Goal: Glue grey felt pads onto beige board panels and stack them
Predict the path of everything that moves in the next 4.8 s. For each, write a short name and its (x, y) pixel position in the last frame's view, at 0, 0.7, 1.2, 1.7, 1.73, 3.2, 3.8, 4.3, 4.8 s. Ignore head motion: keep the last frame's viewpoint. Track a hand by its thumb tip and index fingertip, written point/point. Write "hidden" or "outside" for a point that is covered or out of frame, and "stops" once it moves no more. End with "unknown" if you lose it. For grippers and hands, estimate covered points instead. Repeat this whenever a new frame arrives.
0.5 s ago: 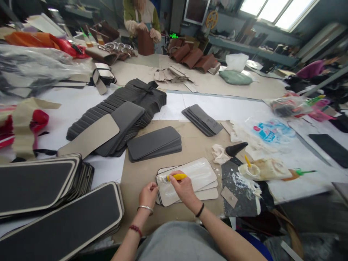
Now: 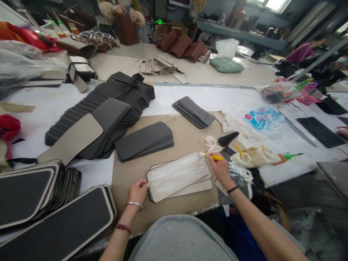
yellow-handled glue brush: (213, 157) (184, 149) (167, 129) (167, 129) (167, 129) (184, 139) (200, 172) (227, 165) (219, 172)
grey felt pad: (143, 139) (143, 139) (142, 136) (143, 135) (143, 135) (149, 137) (169, 176) (190, 186) (192, 189)
left hand: (150, 183)/(148, 185) (150, 183)/(149, 185) (141, 154)/(136, 147) (141, 149)/(137, 142) (141, 149)/(137, 142) (126, 149)/(139, 140) (151, 163)/(154, 166) (164, 181)/(162, 176) (165, 193)/(165, 190)
right hand: (209, 155)/(208, 156) (178, 149)/(176, 153) (166, 134)/(167, 130) (166, 131)/(169, 130) (166, 131)/(169, 130) (187, 131)/(181, 131) (203, 164)/(195, 161) (219, 167)/(215, 161) (214, 172)/(216, 177)

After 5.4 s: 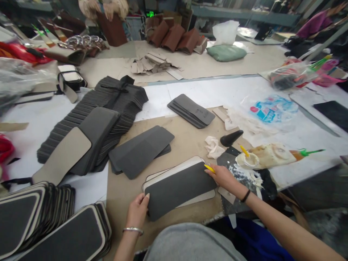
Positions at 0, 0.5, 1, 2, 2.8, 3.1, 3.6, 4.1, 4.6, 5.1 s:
yellow-handled glue brush: (210, 169) (204, 164) (204, 164) (202, 161) (201, 165) (201, 165) (199, 165) (198, 166) (195, 170) (180, 168)
beige board panel: (174, 172) (174, 172) (174, 172) (175, 185) (169, 195) (168, 196) (164, 198) (163, 197) (159, 196) (152, 199)
grey felt pad: (180, 188) (179, 184) (179, 183) (177, 184) (175, 188) (173, 189) (170, 191) (167, 190) (163, 190) (158, 190)
left hand: (153, 192)/(149, 201) (150, 190)/(150, 197) (149, 190)/(148, 197) (149, 190)/(144, 192) (138, 204)/(136, 205) (173, 220)/(178, 215) (208, 219)/(206, 197) (207, 198)/(206, 194) (203, 191)/(209, 189) (201, 189)/(205, 186)
right hand: (207, 170)/(209, 171) (202, 165)/(205, 167) (201, 165)/(204, 166) (200, 164)/(204, 163) (196, 170)/(199, 170) (195, 171)/(199, 170) (193, 174)/(197, 174) (192, 175)/(195, 174) (191, 177)/(192, 175) (176, 175)/(179, 174)

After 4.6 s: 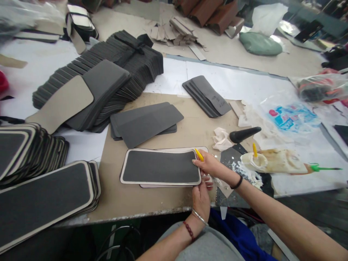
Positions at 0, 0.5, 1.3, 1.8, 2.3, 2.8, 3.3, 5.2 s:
yellow-handled glue brush: (200, 155) (189, 146) (208, 155) (206, 164) (205, 163) (207, 162) (190, 153) (112, 162)
beige board panel: (161, 167) (156, 165) (167, 173) (165, 174) (165, 173) (168, 172) (125, 176) (17, 205)
grey felt pad: (161, 167) (156, 165) (168, 172) (165, 173) (165, 173) (168, 172) (127, 175) (17, 205)
beige board panel: hidden hidden (157, 151) (157, 151) (157, 151) (157, 151) (157, 151) (167, 161)
left hand: (203, 177)/(209, 177) (199, 175)/(203, 174) (117, 175)/(133, 172) (136, 179)/(139, 175) (135, 178)/(139, 174) (137, 177)/(138, 174) (57, 204)/(69, 191) unknown
right hand: (193, 161)/(195, 160) (182, 152)/(185, 151) (197, 162)/(203, 161) (199, 170)/(206, 174) (198, 171)/(204, 175) (199, 169)/(205, 172) (174, 162)/(183, 162) (97, 163)/(109, 170)

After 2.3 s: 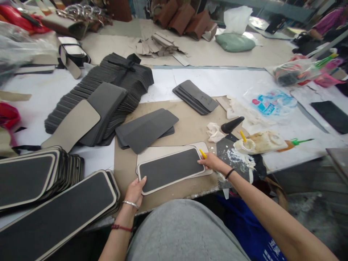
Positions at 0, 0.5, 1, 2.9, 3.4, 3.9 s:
yellow-handled glue brush: (203, 154) (204, 154) (188, 147) (129, 164) (207, 156) (205, 151)
beige board panel: (171, 170) (173, 168) (142, 173) (59, 212) stops
grey felt pad: (171, 170) (173, 168) (142, 173) (59, 212) stops
beige board panel: (160, 152) (160, 152) (160, 152) (170, 160) (172, 160) (174, 161)
left hand: (147, 178)/(149, 174) (148, 175)/(148, 174) (97, 199)/(101, 192) unknown
right hand: (199, 162)/(204, 164) (199, 160)/(204, 162) (176, 156)/(184, 155) (118, 166)/(127, 171) (201, 154)/(202, 162) (200, 145)/(196, 152)

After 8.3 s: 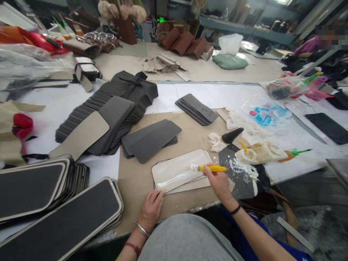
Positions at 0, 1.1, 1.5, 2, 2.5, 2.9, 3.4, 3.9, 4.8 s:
yellow-handled glue brush: (210, 168) (182, 160) (195, 165) (204, 132) (178, 121) (216, 157) (212, 165) (209, 161) (208, 161)
grey felt pad: (154, 140) (154, 140) (154, 140) (154, 140) (152, 139) (181, 168) stops
left hand: (161, 199)/(164, 192) (163, 196)/(166, 191) (162, 195)/(165, 190) (154, 180)/(152, 175) (137, 157)/(135, 161) (154, 181)/(154, 184) (160, 183)/(160, 190) stops
right hand: (204, 167)/(204, 167) (179, 159)/(178, 161) (191, 163)/(190, 165) (199, 132)/(197, 136) (176, 125)/(178, 126) (210, 158)/(211, 159) (211, 166)/(212, 167) (209, 163)/(210, 164) (208, 164)/(210, 164)

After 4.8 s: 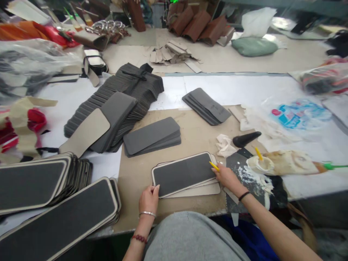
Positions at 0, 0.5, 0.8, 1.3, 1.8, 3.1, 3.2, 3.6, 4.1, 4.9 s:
yellow-handled glue brush: (215, 167) (215, 164) (216, 161) (214, 164) (220, 163) (221, 173) (220, 178) (214, 180) (215, 177) (229, 170)
beige board panel: (184, 174) (184, 174) (184, 174) (184, 174) (188, 174) (178, 180) stops
grey felt pad: (184, 174) (185, 175) (187, 174) (187, 174) (188, 174) (178, 179) (178, 180) (177, 179) stops
left hand: (159, 186)/(158, 194) (158, 184)/(154, 181) (157, 184)/(154, 182) (159, 182)/(155, 181) (161, 178)/(157, 181) (150, 180)/(147, 181) (156, 180)/(153, 174) (194, 186)/(194, 181) (196, 185)/(194, 180) (195, 181)/(194, 180)
right hand: (215, 170)/(216, 170) (214, 169)/(216, 168) (214, 169)/(216, 168) (214, 169)/(216, 168) (216, 169)/(219, 169) (218, 175)/(217, 177) (218, 178)/(217, 180) (212, 182)/(210, 185) (214, 179)/(211, 184) (218, 169)/(212, 173)

